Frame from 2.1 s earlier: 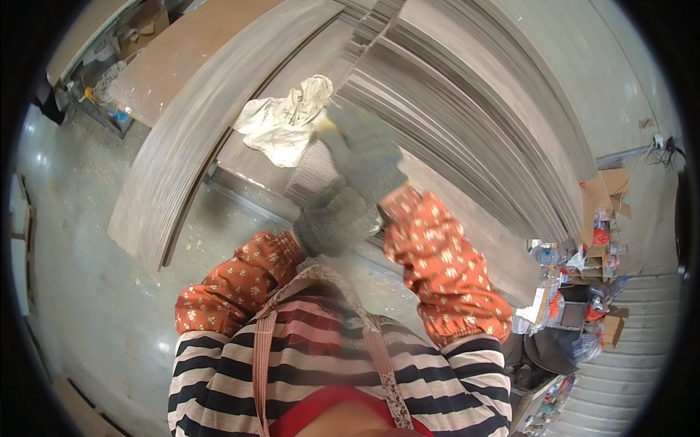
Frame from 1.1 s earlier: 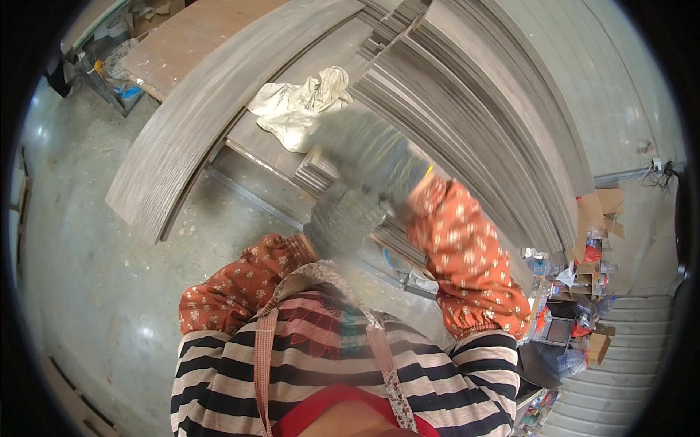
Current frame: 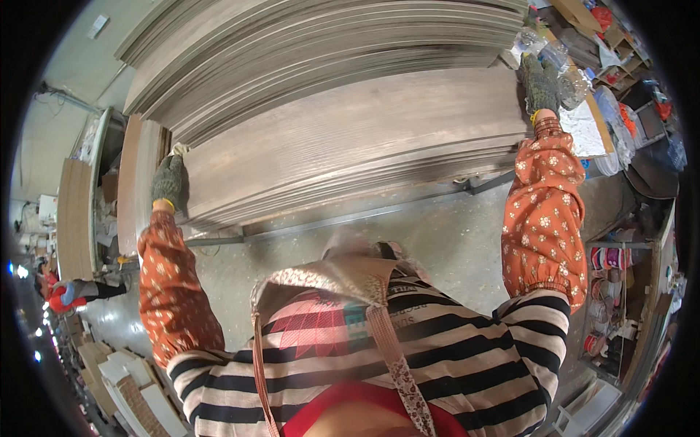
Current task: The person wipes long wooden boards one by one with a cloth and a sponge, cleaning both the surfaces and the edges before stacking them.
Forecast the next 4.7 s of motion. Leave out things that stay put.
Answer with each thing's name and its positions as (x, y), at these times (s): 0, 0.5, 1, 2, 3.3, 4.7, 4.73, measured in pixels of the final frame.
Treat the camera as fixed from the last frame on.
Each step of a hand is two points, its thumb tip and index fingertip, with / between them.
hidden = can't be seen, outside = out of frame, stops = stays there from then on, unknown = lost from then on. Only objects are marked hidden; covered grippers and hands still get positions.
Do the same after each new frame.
crumpled off-white cloth: (179, 149) (179, 149) (179, 149) (182, 144) (450, 199) (176, 173) (176, 173)
yellow and grey sponge: (525, 59) hidden hidden (461, 51) (362, 106) (545, 36) (555, 35)
long grey-brown wooden board: (350, 129) (340, 122) (334, 136) (345, 155) (349, 169) stops
left hand: (182, 162)/(176, 158) (174, 186)/(171, 186) (173, 178)/(170, 181) (177, 142)/(178, 135) (468, 217)/(469, 207) (172, 205)/(168, 193) (170, 206)/(164, 191)
right hand: (531, 55)/(539, 57) (502, 57)/(504, 57) (517, 64)/(516, 50) (464, 57)/(475, 28) (369, 108)/(361, 71) (545, 30)/(541, 24) (561, 29)/(553, 26)

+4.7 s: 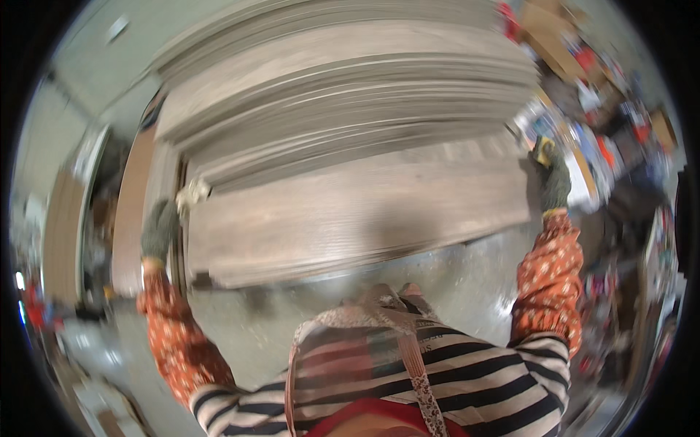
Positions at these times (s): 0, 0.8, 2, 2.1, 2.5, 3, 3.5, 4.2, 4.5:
yellow and grey sponge: (542, 150) (558, 161) (565, 173) (553, 183) (397, 232) (219, 213) (213, 176) (507, 163) (496, 146)
long grey-brown wooden board: (366, 219) (386, 180) (382, 191) (376, 194) (348, 209) (267, 248) (284, 239) (363, 233) (393, 230)
left hand: (174, 220)/(171, 202) (180, 180)/(164, 170) (185, 251)/(178, 237) (188, 254)/(180, 239) (216, 238)/(210, 227) (213, 253)/(214, 250) (245, 263)/(255, 255) (241, 282)/(251, 267) (299, 287)/(298, 261)
right hand: (549, 149)/(543, 142) (570, 165)/(560, 156) (563, 177)/(567, 171) (551, 189)/(567, 177) (398, 254)/(396, 225) (222, 236)/(215, 227) (211, 194)/(212, 172) (508, 168)/(515, 155) (490, 149)/(503, 135)

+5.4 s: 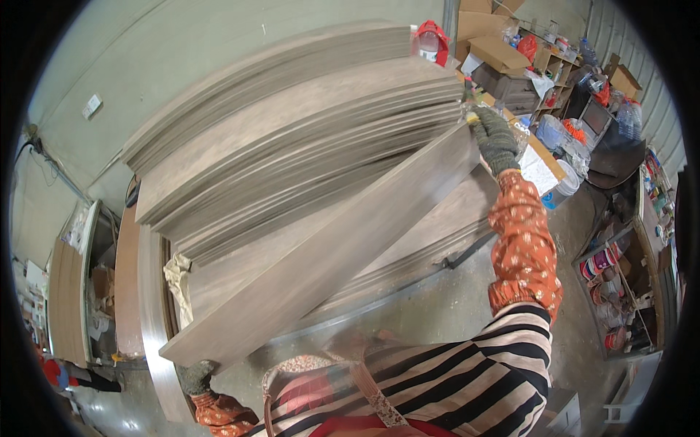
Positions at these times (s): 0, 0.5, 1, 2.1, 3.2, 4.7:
yellow and grey sponge: (472, 117) (485, 156) (447, 234) (175, 311) (180, 333) (309, 283)
long grey-brown wooden board: (334, 251) (339, 235) (324, 261) (197, 331) (168, 328) (163, 308)
left hand: (208, 362)/(192, 341) (186, 358)/(176, 350) (187, 376)/(173, 368) outside (193, 416)/(193, 411) (214, 307)/(205, 296)
right hand: (469, 123)/(473, 108) (482, 152)/(483, 145) (457, 234)/(444, 215) (169, 294)/(167, 305) (176, 330)/(175, 324) (315, 292)/(307, 274)

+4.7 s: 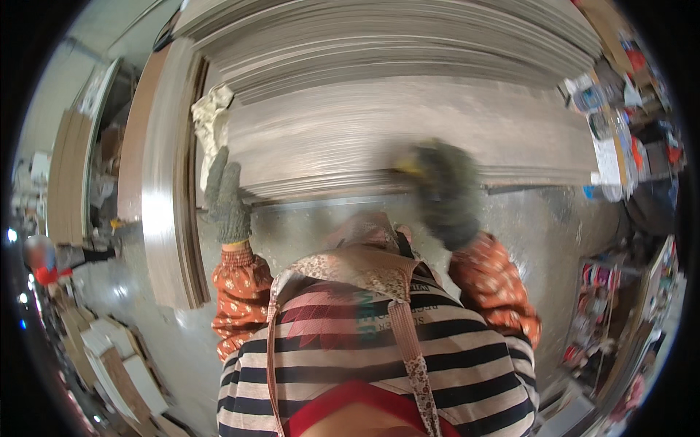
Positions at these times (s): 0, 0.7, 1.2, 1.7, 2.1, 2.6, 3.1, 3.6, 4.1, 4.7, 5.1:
yellow and grey sponge: (409, 166) (582, 176) (607, 181) (597, 181) (604, 175) (584, 109) (520, 95) (253, 102) (215, 167) (212, 155) (211, 159)
left hand: (238, 168)/(228, 150) (224, 168)/(220, 150) (214, 168)/(213, 150) (444, 110)/(443, 85) (473, 120)/(471, 88) (472, 120)/(465, 87) (376, 155)/(373, 120) (345, 166)/(341, 138) (356, 159)/(349, 143) (361, 156)/(353, 137) (356, 162)/(348, 143)
right hand: (410, 182)/(414, 152) (566, 179)/(578, 167) (599, 181)/(608, 177) (593, 182)/(601, 178) (598, 175)/(605, 172) (582, 109)/(583, 104) (515, 94)/(518, 87) (249, 108)/(259, 99) (227, 169)/(212, 168) (221, 151)/(215, 157) (223, 159)/(209, 159)

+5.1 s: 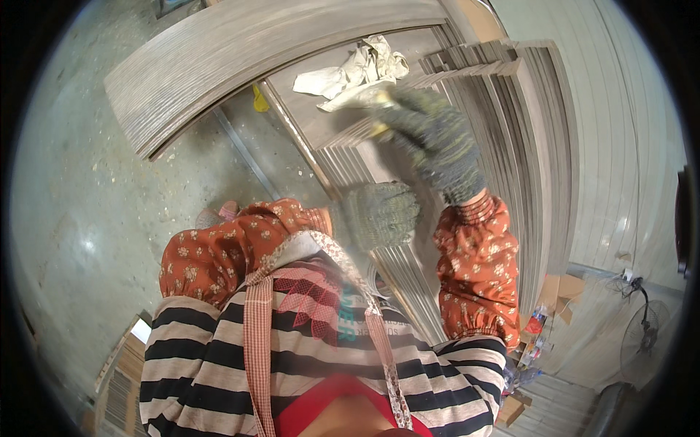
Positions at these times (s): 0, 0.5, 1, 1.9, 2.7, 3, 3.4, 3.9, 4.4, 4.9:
crumpled off-white cloth: (355, 74) (355, 74) (366, 77) (353, 72) (353, 72) (353, 72) (353, 72) (352, 55) (346, 90) (347, 80)
yellow and grey sponge: (377, 114) (466, 171) (457, 211) hidden (372, 97) (352, 116) (477, 144) (450, 153) (451, 153) (444, 146)
left hand: (394, 234)/(406, 220) (366, 165)/(377, 145) (372, 80)/(374, 60) (362, 155)/(358, 128) (364, 157)/(346, 123) (372, 162)/(351, 126) (352, 89)/(343, 71) (352, 54)/(346, 48) (357, 90)/(362, 74) (369, 94)/(381, 75)
right hand: (385, 133)/(376, 110) (456, 180)/(471, 167) (435, 214)/(458, 207) (356, 129)/(347, 118) (382, 120)/(371, 100) (370, 124)/(356, 112) (473, 154)/(478, 143) (458, 160)/(458, 148) (460, 159)/(456, 148) (452, 154)/(452, 143)

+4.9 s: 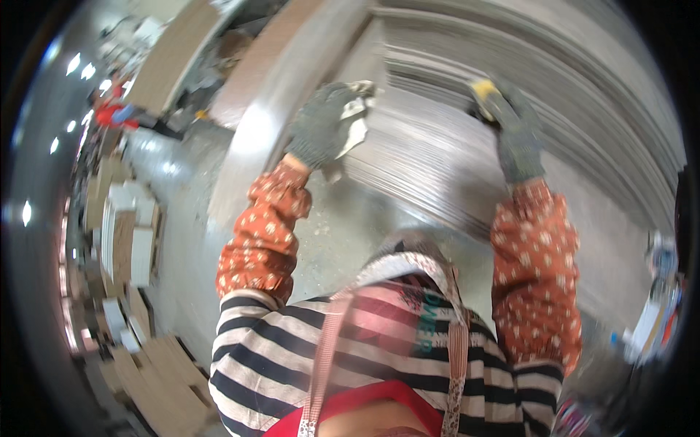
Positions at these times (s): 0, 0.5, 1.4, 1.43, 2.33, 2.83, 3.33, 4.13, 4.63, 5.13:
crumpled off-white cloth: (354, 118) (330, 83) (361, 50) stops
yellow and grey sponge: (483, 96) (508, 96) (469, 146) (489, 157) (666, 246) (672, 273) (676, 299) (645, 277) (607, 255) (667, 297)
long grey-brown wooden board: (470, 169) (470, 169) (470, 169) (470, 169) (590, 202) (615, 208) (541, 182) (574, 199) (572, 211) (555, 186)
left hand: (363, 120)/(360, 96) (403, 107)/(403, 73) (434, 91)/(445, 71) (434, 91)/(445, 73) (381, 62)/(366, 52) (297, 53)/(288, 47) (341, 109)/(343, 94) (421, 140)/(426, 112) (417, 121)/(416, 112) (399, 115)/(388, 99)
right hand: (494, 99)/(491, 86) (518, 102)/(515, 89) (449, 188)/(468, 149) (468, 195)/(489, 159) (670, 256)/(670, 251) (673, 296)/(678, 279) unknown

